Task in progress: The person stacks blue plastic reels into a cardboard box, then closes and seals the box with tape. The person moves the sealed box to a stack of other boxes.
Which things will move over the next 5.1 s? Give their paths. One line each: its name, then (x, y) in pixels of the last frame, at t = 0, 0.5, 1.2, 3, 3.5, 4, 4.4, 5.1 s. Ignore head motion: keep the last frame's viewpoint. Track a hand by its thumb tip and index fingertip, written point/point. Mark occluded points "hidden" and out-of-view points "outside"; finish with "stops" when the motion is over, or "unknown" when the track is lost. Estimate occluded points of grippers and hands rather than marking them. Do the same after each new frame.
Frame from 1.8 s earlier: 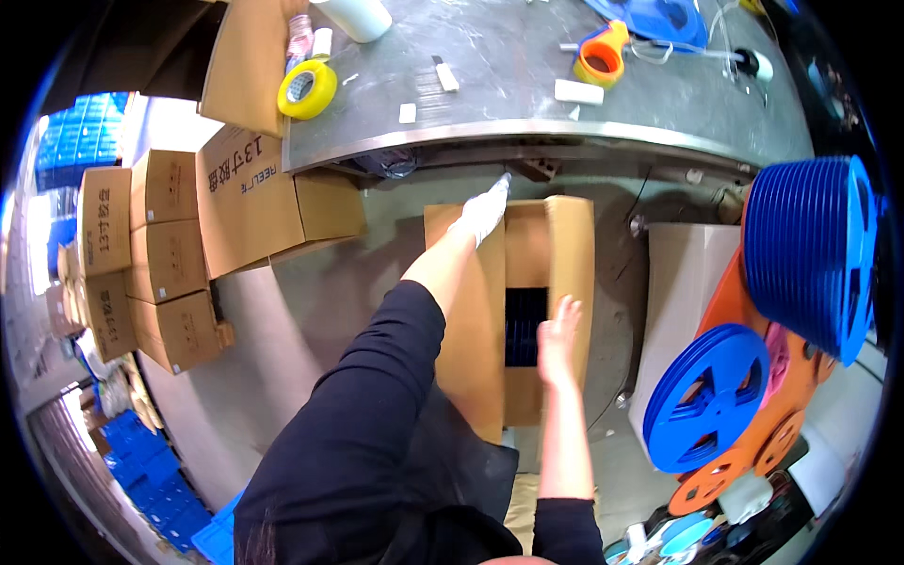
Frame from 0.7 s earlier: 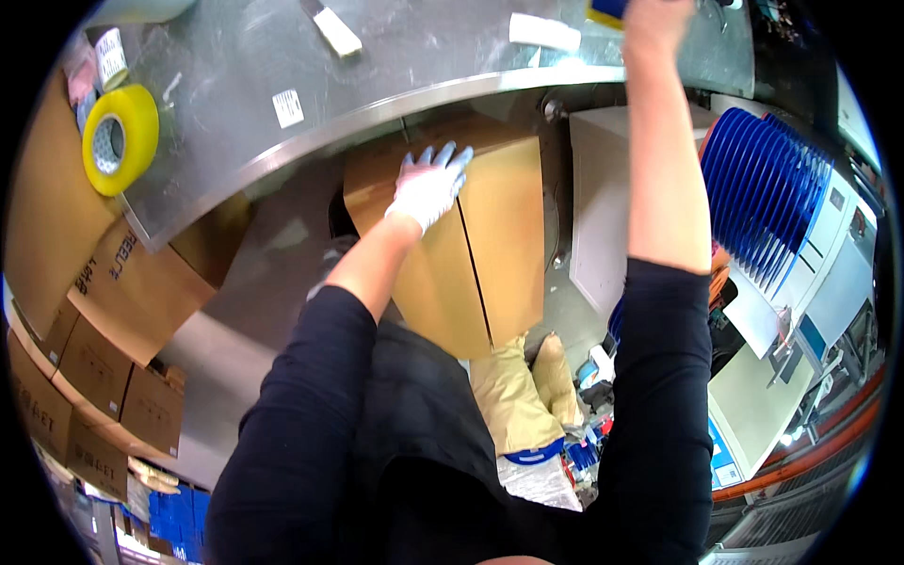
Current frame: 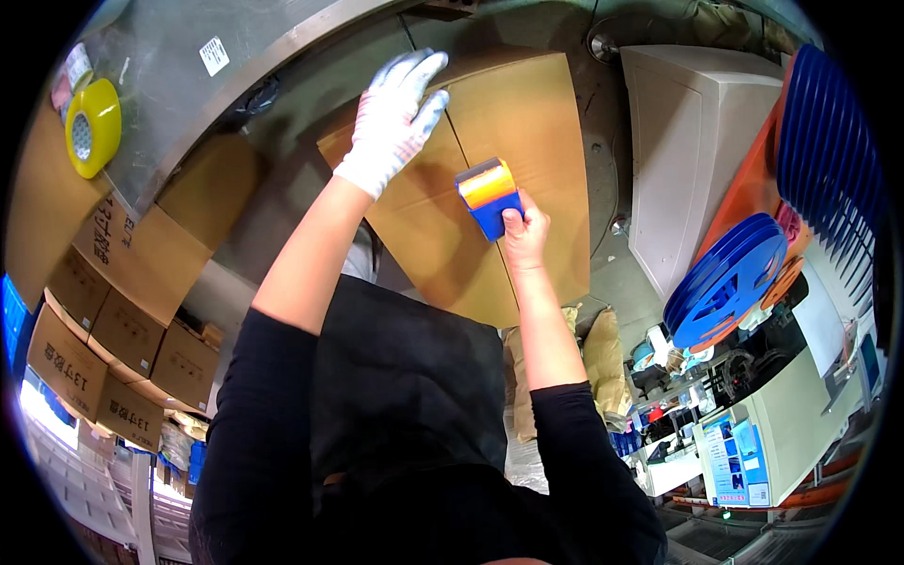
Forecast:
cardboard box filled with reels: (473, 191) (473, 191) (473, 191) (473, 191) (473, 191) (468, 191) (466, 218) (429, 247)
blue and orange tape dispenser: (489, 198) (475, 194) (467, 182) (511, 353) (451, 38) hidden hidden hidden
left hand: (448, 100)/(448, 70) (463, 139)/(457, 138) (430, 67)/(412, 53) (497, 300)/(506, 293) (439, 75)/(450, 57) (455, 78)/(442, 63) (452, 138)/(429, 130) (355, 162)/(350, 173)
right hand: (505, 206)/(504, 196) (476, 226)/(481, 191) (463, 193)/(480, 191) (502, 348)/(505, 350) (444, 117)/(474, 78) (537, 292)/(539, 304) (532, 303)/(525, 303) (544, 330)/(530, 317)

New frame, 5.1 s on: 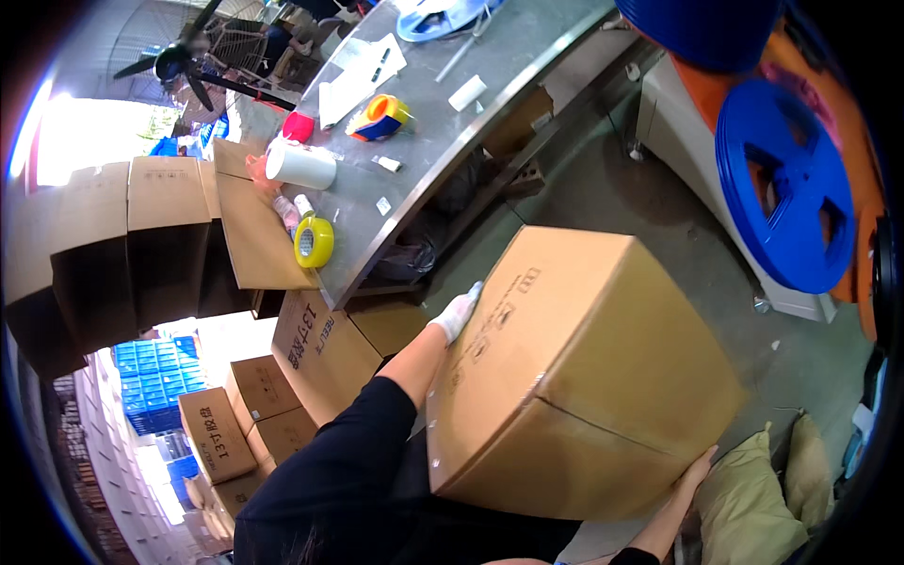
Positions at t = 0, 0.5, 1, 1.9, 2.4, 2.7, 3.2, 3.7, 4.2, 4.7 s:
cardboard box filled with reels: (572, 374) (482, 382) (354, 497) (276, 516) (286, 511) (284, 507) (280, 503) (258, 526) (277, 533) (271, 529)
left hand: (481, 281)/(487, 301) (315, 381)/(340, 376) (358, 564)/(369, 556) outside outside/(328, 564) (304, 545)/(309, 538) (275, 553)/(275, 546) (253, 536)/(256, 533) (300, 562)/(307, 556) outside/(300, 562)
right hand: (716, 446)/(701, 443) (763, 364)/(744, 355) (302, 385)/(357, 360) (207, 422)/(224, 413) (226, 448)/(236, 437) (239, 465)/(251, 458) (267, 507)/(278, 500) (266, 543)/(274, 537) (248, 529)/(248, 521) (252, 516)/(253, 502)

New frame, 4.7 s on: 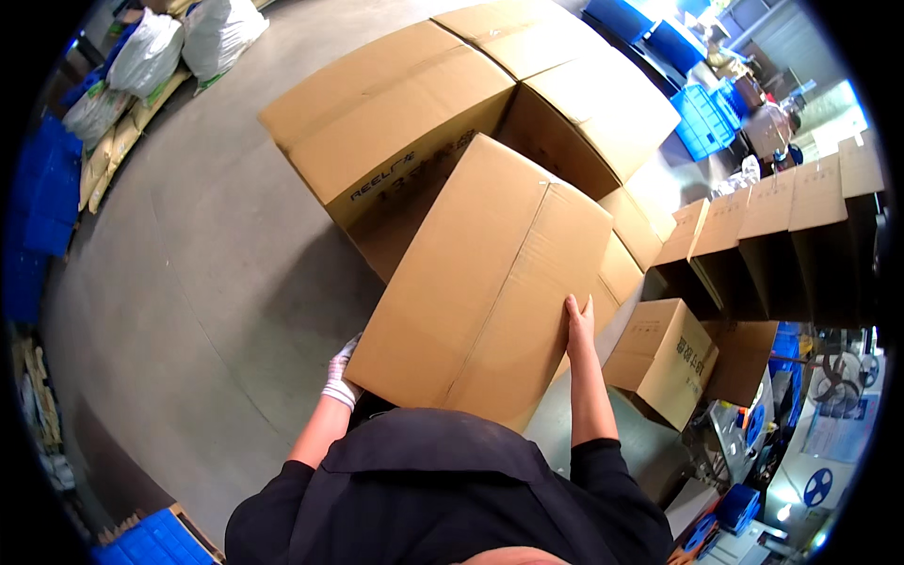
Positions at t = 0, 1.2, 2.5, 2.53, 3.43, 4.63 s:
cardboard box filled with reels: (487, 290) (487, 213) (462, 191) stops
empty open cardboard box: (664, 360) (664, 360) (664, 360) (664, 360) (664, 360) (631, 489)
left hand: (357, 339)/(367, 332) (355, 219)/(337, 225) (428, 374)/(424, 363) (439, 373)/(437, 361) (626, 456)/(623, 447) (654, 453)/(663, 443)
right hand: (570, 295)/(584, 288) (575, 247)/(588, 254) (486, 548)/(481, 549) (488, 550)/(483, 552) (628, 473)/(622, 472) (675, 521)/(673, 520)

